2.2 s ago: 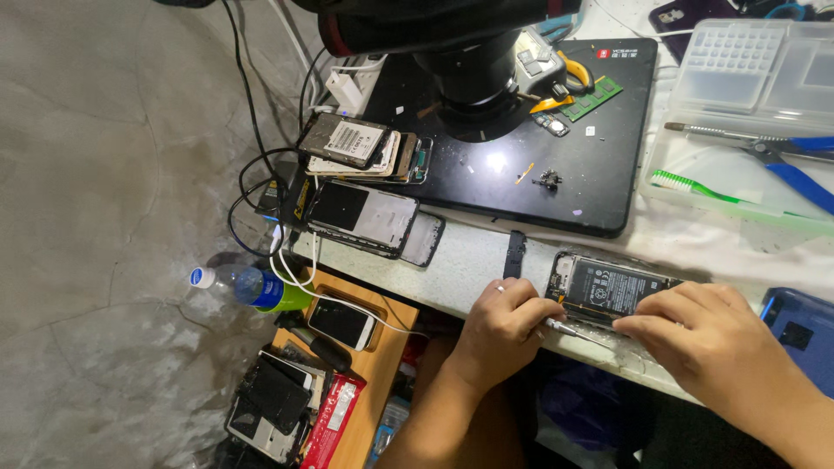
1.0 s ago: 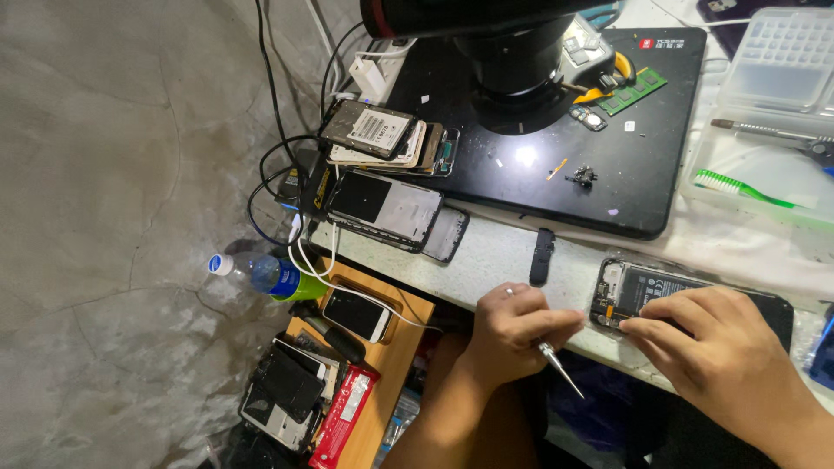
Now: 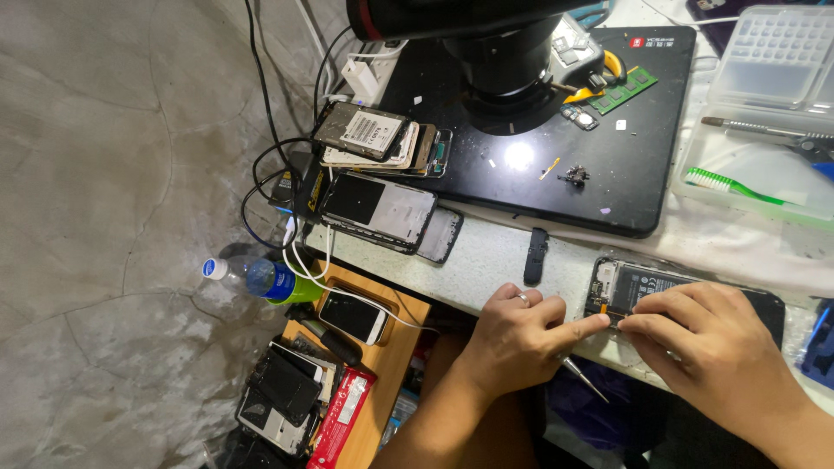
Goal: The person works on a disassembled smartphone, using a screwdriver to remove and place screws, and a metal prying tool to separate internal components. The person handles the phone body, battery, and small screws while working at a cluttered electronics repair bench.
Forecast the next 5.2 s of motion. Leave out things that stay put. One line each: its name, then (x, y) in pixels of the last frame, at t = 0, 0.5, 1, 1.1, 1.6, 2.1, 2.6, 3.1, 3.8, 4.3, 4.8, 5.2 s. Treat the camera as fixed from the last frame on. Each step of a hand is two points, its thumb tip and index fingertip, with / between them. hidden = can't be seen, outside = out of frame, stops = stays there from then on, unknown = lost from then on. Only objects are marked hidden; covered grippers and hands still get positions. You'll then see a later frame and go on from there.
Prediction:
silver precision screwdriver: (573, 369) (585, 365) (579, 365) (575, 368) (586, 371) (599, 382) (531, 300) (514, 270) (623, 247) (572, 242) (527, 228) (525, 261)
small black plastic phone speaker cover: (536, 257) (536, 257) (536, 257) (536, 257) (536, 257) (536, 257) (535, 253) (546, 283) (625, 288) (592, 283) (570, 280) (548, 308)
left hand: (578, 331)/(607, 321) (577, 333)/(607, 319) (568, 338)/(599, 319) (567, 339)/(596, 321) (579, 339)/(608, 324) (591, 343)/(606, 325) (545, 287)/(538, 270) (537, 283)/(538, 275) (615, 282)/(616, 271) (596, 266)/(596, 251) (559, 255)/(556, 243) (551, 284)/(562, 271)
right hand: (636, 346)/(632, 323) (624, 336)/(635, 319) (622, 330)/(638, 323) (622, 329)/(637, 321) (620, 328)/(635, 321) (631, 330)/(637, 312) (627, 330)/(638, 302) (629, 333)/(638, 302) (631, 334)/(633, 315) (627, 341)/(632, 321) (625, 336)/(631, 321) (633, 336)/(630, 318)

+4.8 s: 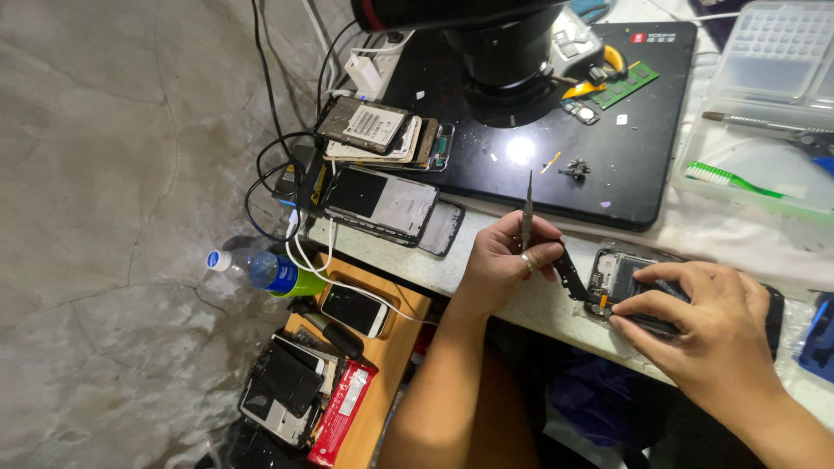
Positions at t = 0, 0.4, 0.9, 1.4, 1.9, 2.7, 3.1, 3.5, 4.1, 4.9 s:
silver precision screwdriver: (526, 221) (524, 254) (620, 331) (602, 310) (594, 282) (594, 275) (590, 275) (585, 267) (586, 270) (594, 286)
small black plastic phone speaker cover: (568, 274) (546, 301) hidden hidden hidden hidden hidden hidden hidden hidden
left hand: (557, 249)/(555, 236) (549, 277)/(561, 265) (591, 327)/(607, 314) (590, 317)/(594, 307) (598, 314)/(598, 303) (603, 308)/(588, 300) (600, 305)/(585, 296) (591, 307)/(573, 293) (597, 309)/(578, 294) (601, 307)/(596, 290)
right hand: (623, 328)/(629, 314) (630, 328)/(628, 311) (643, 350)/(635, 313) (643, 333)/(639, 313) (648, 340)/(626, 316) (659, 347)/(619, 312) stops

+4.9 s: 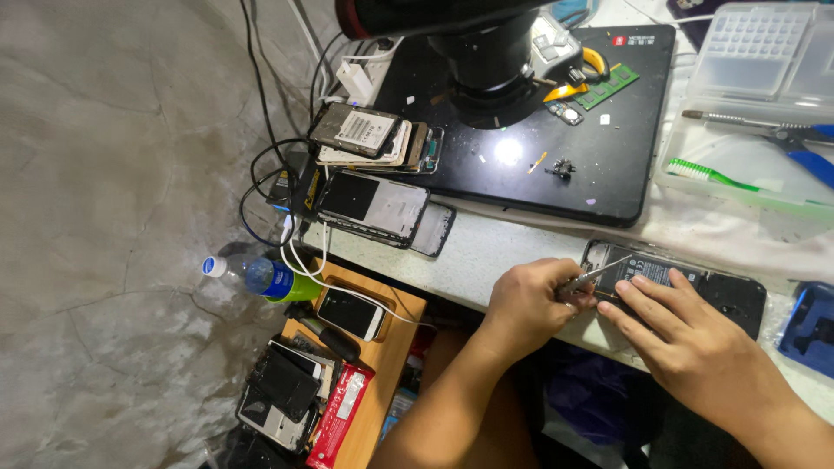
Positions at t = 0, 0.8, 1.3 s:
silver precision screwdriver: (584, 279) (590, 300) (510, 241)
left hand: (591, 299)/(585, 283) (574, 302)/(586, 278) (539, 262)/(548, 249)

